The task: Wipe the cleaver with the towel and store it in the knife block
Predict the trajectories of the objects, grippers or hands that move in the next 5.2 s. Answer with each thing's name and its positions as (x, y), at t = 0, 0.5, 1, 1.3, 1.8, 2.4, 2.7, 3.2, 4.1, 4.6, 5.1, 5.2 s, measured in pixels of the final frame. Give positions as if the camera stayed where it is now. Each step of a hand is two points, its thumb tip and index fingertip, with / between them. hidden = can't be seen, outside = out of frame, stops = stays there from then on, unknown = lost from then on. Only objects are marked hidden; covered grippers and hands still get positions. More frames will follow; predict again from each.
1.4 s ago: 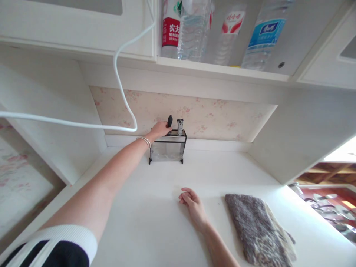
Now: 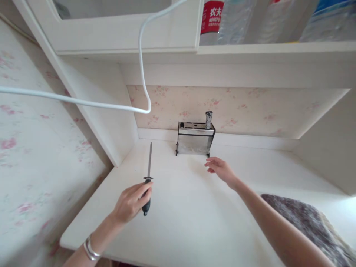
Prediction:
black-handled honing steel: (149, 179) (127, 198) (126, 196) (125, 194) (124, 193) (122, 195) (122, 197) (122, 196) (118, 194) stops
cleaver: (208, 124) (208, 124) (207, 121) (207, 121) (208, 109) (208, 106) (192, 121) (148, 184) (139, 186) stops
gray-brown patterned towel: (305, 227) (305, 227) (305, 227) (305, 227) (305, 227) (305, 227) (305, 227) (305, 227) (305, 227) (305, 227) (305, 227) (292, 225)
left hand: (144, 195)/(156, 194) (119, 218)/(134, 206) (121, 212)/(130, 200) (126, 213)/(128, 198) (121, 209)/(125, 198) (117, 207)/(124, 201) (117, 207)/(124, 203) (117, 209)/(123, 206) (114, 206)/(116, 200) (114, 207)/(115, 201) (113, 205)/(112, 199) (112, 206)/(111, 200)
right hand: (205, 164)/(205, 161) (207, 122)/(215, 115) (202, 125)/(205, 126) (203, 115)/(206, 116) (213, 93)/(215, 94) (217, 90)/(220, 89) (201, 114)/(204, 109) (153, 202)/(143, 201) (137, 209)/(136, 210) (137, 213)/(136, 214) (213, 195)/(212, 192) (247, 203)/(251, 200)

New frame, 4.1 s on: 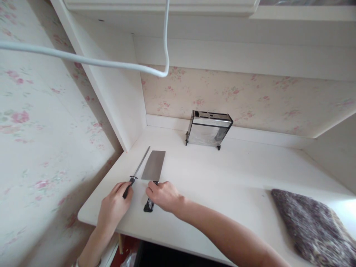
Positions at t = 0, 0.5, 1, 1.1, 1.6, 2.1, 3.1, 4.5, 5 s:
steel knife block: (209, 129) (209, 129) (209, 129) (209, 129) (209, 129) (209, 129) (209, 129) hidden (172, 122)
gray-brown patterned towel: (313, 226) (313, 226) (313, 226) (317, 219) (272, 212) (185, 184) (182, 182) (177, 193) (177, 193)
left hand: (129, 188)/(131, 183) (129, 189)/(130, 184) (128, 187)/(128, 181) (129, 188)/(127, 182) (155, 204)/(155, 195) (151, 203)/(153, 195) (189, 203)/(194, 190) unknown
right hand: (153, 193)/(152, 194) (153, 196)/(151, 197) (230, 186)/(228, 183) (264, 196)/(265, 194) (253, 208)/(248, 194) (163, 193)/(168, 184) (196, 184)/(194, 176) unknown

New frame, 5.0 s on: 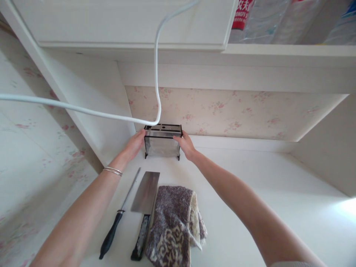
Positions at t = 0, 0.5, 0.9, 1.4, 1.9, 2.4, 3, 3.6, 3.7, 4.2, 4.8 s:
gray-brown patterned towel: (175, 224) (175, 224) (175, 232) (174, 229) (181, 215) (180, 212) (176, 216) stops
left hand: (146, 131)/(151, 131) (147, 134)/(148, 134) (179, 207)/(178, 212) (191, 210)/(189, 217) (192, 180)/(191, 189) (201, 213)/(194, 195) (183, 243)/(186, 237) (186, 232)/(185, 221) (186, 232)/(182, 215) (184, 229)/(181, 206) (171, 263)/outside

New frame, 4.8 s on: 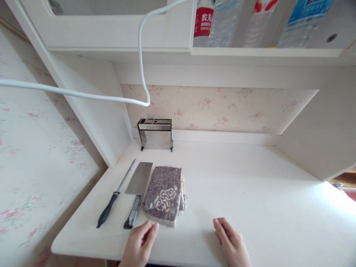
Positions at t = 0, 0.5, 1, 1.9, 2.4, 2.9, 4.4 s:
steel knife block: (156, 134) (156, 134) (156, 134) (156, 134) (156, 134) (158, 134) (196, 135)
left hand: (155, 225)/(150, 239) (156, 220)/(146, 235) (157, 219)/(146, 232) (136, 165)/(137, 165) (136, 127)/(138, 128) unknown
right hand: (212, 220)/(213, 231) (209, 218)/(215, 234) (207, 217)/(212, 233) (199, 175)/(197, 171) (170, 140)/(173, 133) (169, 132)/(169, 125) (211, 139)/(214, 131)

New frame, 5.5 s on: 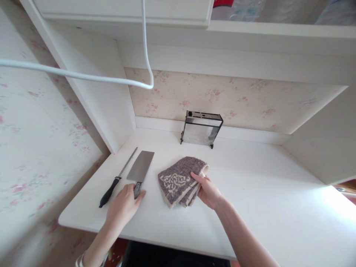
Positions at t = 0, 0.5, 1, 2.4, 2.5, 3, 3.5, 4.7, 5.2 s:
cleaver: (140, 171) (147, 170) (191, 167) (191, 185) (188, 184) (179, 157) (196, 159) (190, 163) (205, 155)
gray-brown patterned towel: (181, 181) (207, 180) (206, 173) (234, 161) (235, 160) (217, 170) (193, 183) (214, 175) (195, 175)
left hand: (142, 190)/(136, 188) (144, 185)/(140, 186) (186, 196)/(182, 193) (171, 211)/(176, 208) (168, 211)/(171, 209) (160, 189)/(168, 189) (177, 198)/(176, 205) (179, 195)/(178, 190) (174, 208)/(187, 197)
right hand: (191, 174)/(189, 172) (217, 182)/(213, 179) (210, 190)/(202, 173) unknown

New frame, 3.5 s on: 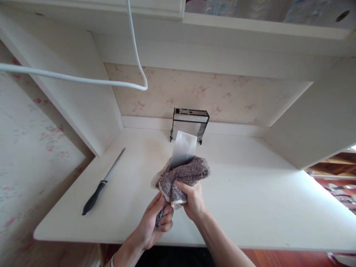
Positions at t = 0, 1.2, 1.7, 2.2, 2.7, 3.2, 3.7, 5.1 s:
cleaver: (180, 156) (175, 161) (190, 152) (179, 173) (178, 161) (186, 153) (178, 171) (203, 177)
gray-brown patterned towel: (181, 179) (200, 169) (184, 171) (197, 169) (212, 168) (186, 180) (233, 168) (245, 161)
left hand: (164, 196)/(164, 202) (166, 192)/(166, 188) (163, 206)/(175, 194) (159, 204)/(168, 193) (162, 187)/(167, 193) (162, 191)/(169, 197) (165, 200)/(166, 206) (192, 206)/(196, 200)
right hand: (176, 182)/(178, 174) (212, 169)/(199, 167) (183, 165)/(184, 163) unknown

